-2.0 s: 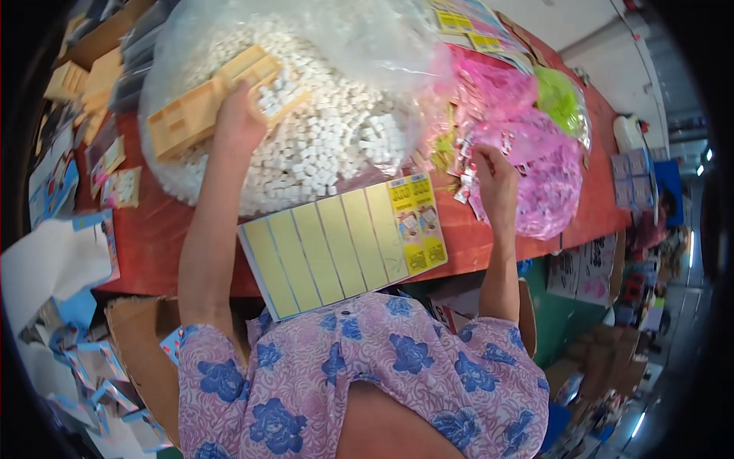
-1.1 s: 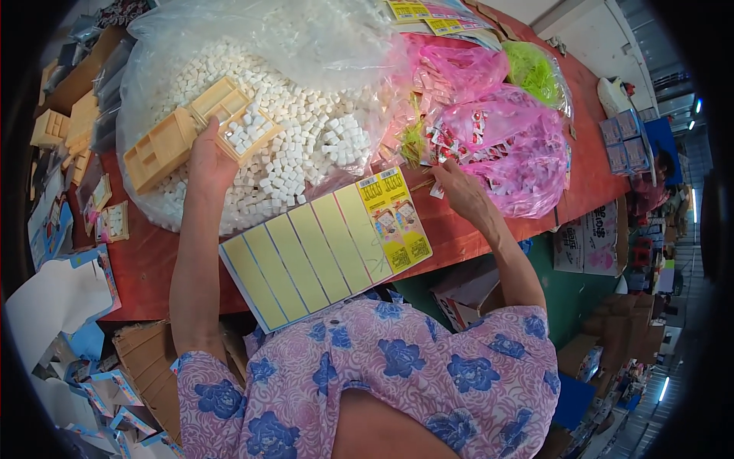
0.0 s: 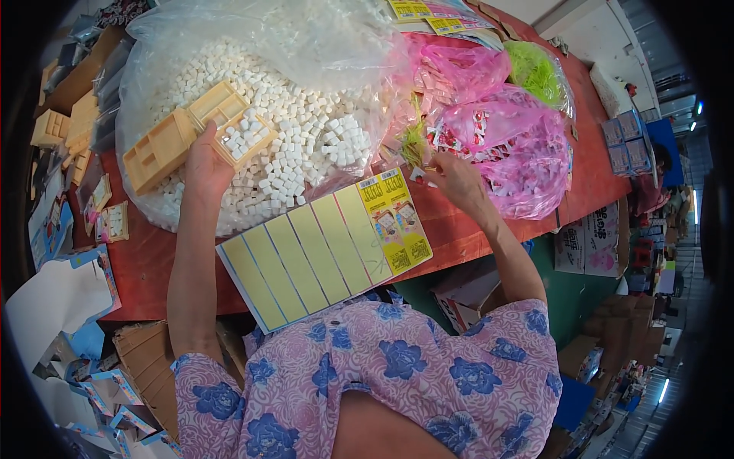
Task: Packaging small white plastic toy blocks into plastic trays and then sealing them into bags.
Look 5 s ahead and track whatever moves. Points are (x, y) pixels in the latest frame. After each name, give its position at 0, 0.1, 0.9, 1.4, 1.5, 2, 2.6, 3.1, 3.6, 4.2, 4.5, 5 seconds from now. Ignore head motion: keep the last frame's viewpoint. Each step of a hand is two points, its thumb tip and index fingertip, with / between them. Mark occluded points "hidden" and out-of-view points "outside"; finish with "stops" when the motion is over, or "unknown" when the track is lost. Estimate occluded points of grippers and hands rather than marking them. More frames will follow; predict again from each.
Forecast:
beige compartment tray with white pieces: (233, 123) (233, 121) (236, 125) (236, 126) (239, 128) (254, 128) (266, 131) (238, 134) (224, 131) (215, 125) (215, 123) (234, 122)
small red and white sachet: hidden hidden (430, 147) (427, 146) (428, 141) (360, 84) (255, 101) (222, 107) (207, 104) (193, 101) (193, 102) (215, 101)
clear plastic lid: hidden hidden hidden hidden hidden hidden hidden hidden hidden (308, 87) (288, 99) (316, 44)
left hand: (214, 120)/(226, 112) (216, 119)/(228, 111) (216, 121)/(228, 112) (220, 125)/(228, 115) (224, 127)/(228, 117) (243, 127)/(250, 110) (254, 130)/(261, 111) (223, 136)/(231, 118) (206, 133)/(216, 112) (198, 127)/(207, 106) (197, 128)/(201, 109) (222, 125)/(225, 107)
right hand: (431, 175)/(437, 167) (428, 178)/(432, 163) (428, 155)/(439, 151) (423, 153)/(435, 153) (427, 150)/(437, 152) (353, 96)/(369, 91) (260, 91)/(251, 84) (347, 143)/(333, 132) (310, 148)/(285, 135) (317, 91)/(315, 82) (329, 84)/(322, 74) (327, 63)/(327, 65)

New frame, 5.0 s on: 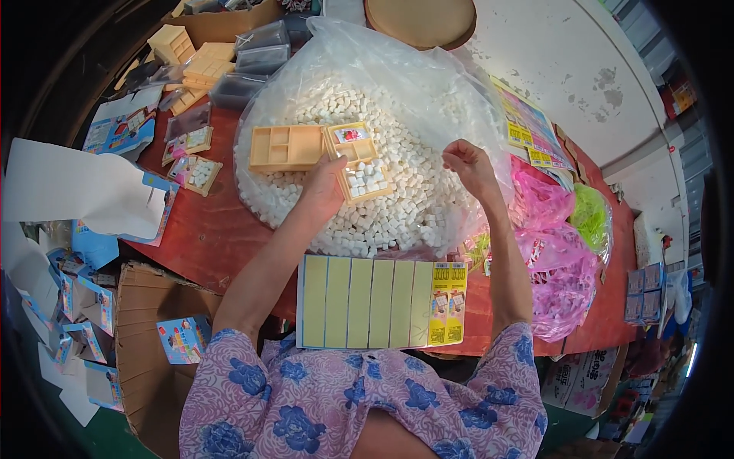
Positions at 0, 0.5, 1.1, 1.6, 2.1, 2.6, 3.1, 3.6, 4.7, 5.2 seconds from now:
beige compartment tray with white pieces: (358, 162) (374, 169) (375, 176) (375, 181) (379, 197) (372, 251) (370, 276) (368, 268) (361, 273) (382, 239)
yellow sticker backing sheet: (382, 303) (382, 303) (382, 303) (382, 303) (382, 303) (382, 303) (381, 312) (349, 307) (360, 309) (355, 287)
yellow printed label strip: (439, 304) (439, 304) (439, 304) (439, 304) (439, 304) (439, 304) (439, 304) (409, 313) (471, 326) (407, 242)
small red and white sachet: (351, 134) (363, 143) (366, 149) (368, 155) (379, 169) (380, 232) (382, 262) (379, 249) (372, 253) (383, 213)
clear plastic lid: (448, 135) (402, 167) (382, 178) (378, 181) (379, 197) (372, 251) (370, 276) (368, 268) (361, 273) (382, 239)
left hand: (349, 158)/(354, 144) (356, 161)/(376, 155) (366, 164)/(372, 157) (370, 172)/(375, 162) (377, 186)/(384, 180) (367, 245)/(376, 241) (373, 276)/(380, 270) (368, 268)/(376, 258) (363, 271)/(370, 264) (377, 232)/(386, 223)
right hand: (449, 155)/(448, 157) (414, 174)/(411, 186) (409, 178)/(413, 193) (402, 193)/(412, 199) (400, 189)/(394, 192) (429, 266)/(431, 263) (441, 282)/(447, 277) (407, 278)/(405, 267) (514, 315)/(514, 314) (464, 236)/(465, 232)

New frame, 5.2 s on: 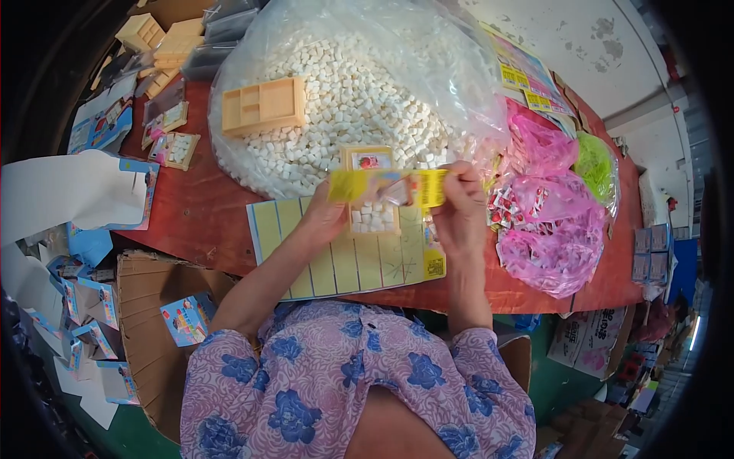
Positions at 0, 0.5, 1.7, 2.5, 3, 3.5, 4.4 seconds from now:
beige compartment tray with white pieces: (370, 190) (372, 188) (393, 178) (349, 194) (228, 157) (182, 146) (188, 149)
yellow printed label strip: (388, 187) (361, 184) (373, 171) (345, 199) (227, 157) (182, 144) (185, 144)
small red and white sachet: (369, 162) (370, 157) (401, 155) (358, 172) (220, 134) hidden hidden
clear plastic lid: (370, 190) (372, 188) (393, 178) (349, 194) (228, 157) (182, 146) (188, 149)
left hand: (364, 183)/(373, 173) (360, 182)/(367, 170) (367, 186)/(350, 165) (341, 201)/(343, 201) (220, 161)/(226, 159) (204, 144)/(184, 137) (274, 130)/(285, 135)
right hand: (459, 180)/(459, 176) (415, 176)/(425, 167) (402, 186)/(398, 179) (363, 201)/(356, 183) (308, 149)/(306, 134) (303, 139)/(302, 138) (300, 136)/(301, 135)

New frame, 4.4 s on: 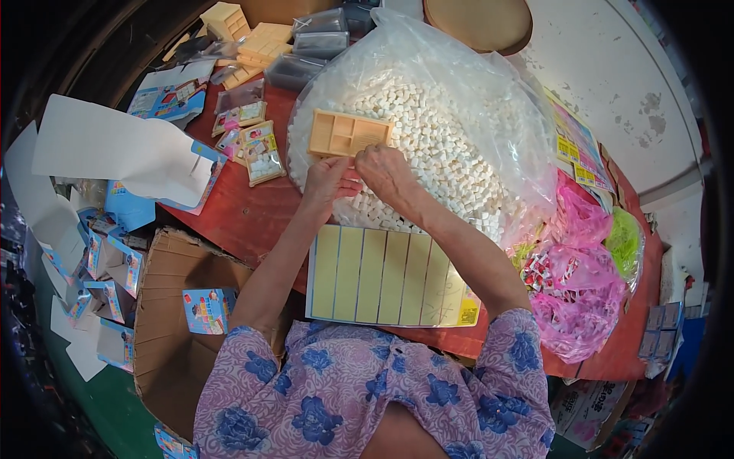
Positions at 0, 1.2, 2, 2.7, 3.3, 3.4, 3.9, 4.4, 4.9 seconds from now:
beige compartment tray: (350, 133) (406, 122) (394, 117) (402, 133) (398, 133) (397, 134) (399, 137) (400, 138) (406, 143)
left hand: (348, 157)/(356, 164) (400, 128)/(391, 121) (394, 115)/(401, 112) (386, 123)/(397, 118) (383, 122)/(394, 120) (382, 122)/(394, 120) (386, 123)/(396, 120) (388, 126)/(397, 122) (393, 128)/(401, 125)
right hand: (370, 169)/(371, 167) (458, 130)/(456, 130) (413, 123)/(415, 115) (529, 275)/(533, 275) (524, 281)/(525, 275) (526, 278)/(533, 277) (536, 270)/(539, 266) (504, 267)/(511, 268) (522, 261)/(522, 266)

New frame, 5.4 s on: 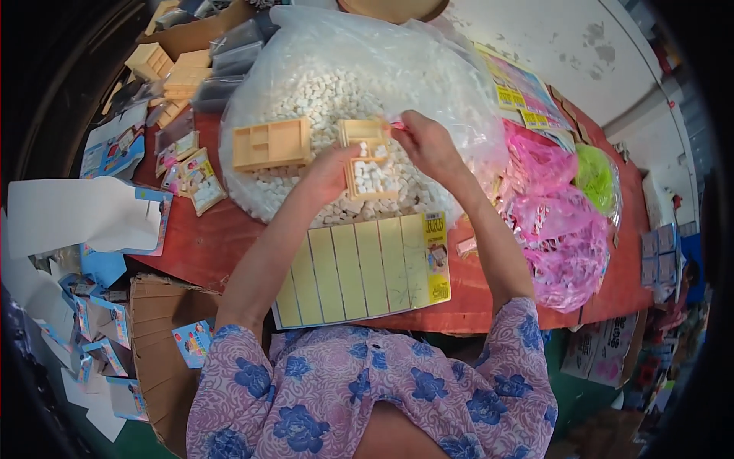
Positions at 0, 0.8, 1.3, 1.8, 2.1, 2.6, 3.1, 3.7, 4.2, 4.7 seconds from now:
beige compartment tray: (368, 158) (365, 167) (362, 176) (363, 178) (368, 172) (350, 167) (341, 147) (332, 139) (349, 158) (369, 167)
small pink and red sachets: (396, 124) (364, 146) (363, 146) (365, 147) (364, 140) (344, 134) (334, 112) (324, 104) (343, 125) (363, 138)
clear plastic lid: hidden hidden hidden hidden hidden hidden hidden hidden (422, 103) (372, 159)
left hand: (361, 146)/(371, 139) (351, 147)/(365, 141) (354, 151)/(366, 149) (360, 152)/(365, 151) (358, 148)/(368, 147) (339, 145)/(353, 146) (323, 123)/(339, 121) (311, 114)/(328, 113) (336, 134)/(350, 130) (357, 148)/(367, 143)
right hand: (401, 136)/(411, 137) (388, 149)/(373, 134) (382, 149)/(375, 137) (369, 151)/(368, 142) (381, 142)/(378, 133) (435, 149)/(442, 142) (356, 212)/(357, 194) (374, 181)/(367, 163) (435, 122)/(435, 128) (397, 154)/(400, 168)

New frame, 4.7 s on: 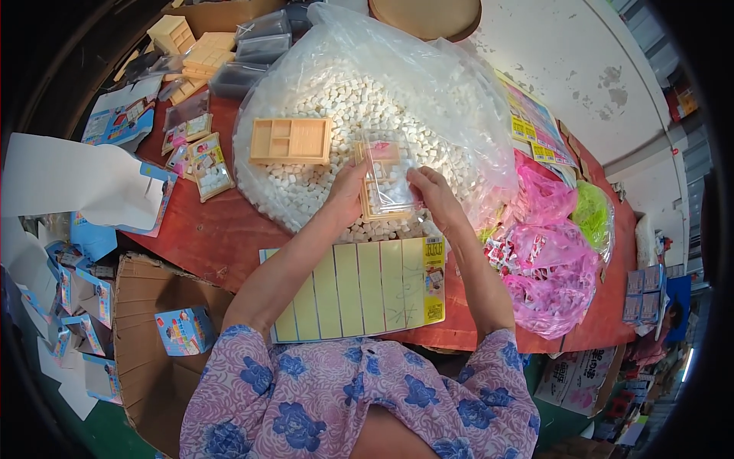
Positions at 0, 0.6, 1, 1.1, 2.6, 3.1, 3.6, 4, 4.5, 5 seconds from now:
beige compartment tray: (383, 179) (380, 178) (373, 171) (375, 170) (381, 206) (387, 215) (371, 222) (370, 225) (382, 214) (388, 203)
small pink and red sachets: (381, 149) (375, 149) (367, 137) (369, 137) (386, 170) (392, 183) (375, 191) (373, 194) (380, 181) (387, 167)
clear plastic lid: (388, 172) (384, 175) (375, 166) (376, 166) (381, 204) (387, 214) (371, 221) (370, 223) (382, 212) (388, 202)
left hand: (374, 158)/(384, 155) (379, 164)/(384, 155) (364, 157)/(370, 147) (370, 158)/(372, 147) (386, 183)/(388, 177) (389, 197)/(392, 193) (374, 208)/(379, 201) (370, 210)/(375, 203) (381, 196)/(390, 189) (377, 176)/(394, 176)
right hand: (413, 171)/(413, 184) (407, 173)/(409, 188) (409, 181)/(404, 178) (408, 183)/(403, 179) (408, 178)/(401, 181) (411, 187)/(409, 191) (430, 234)/(430, 227) (429, 265)/(426, 256) (398, 225)/(406, 201) (394, 218)/(417, 186)

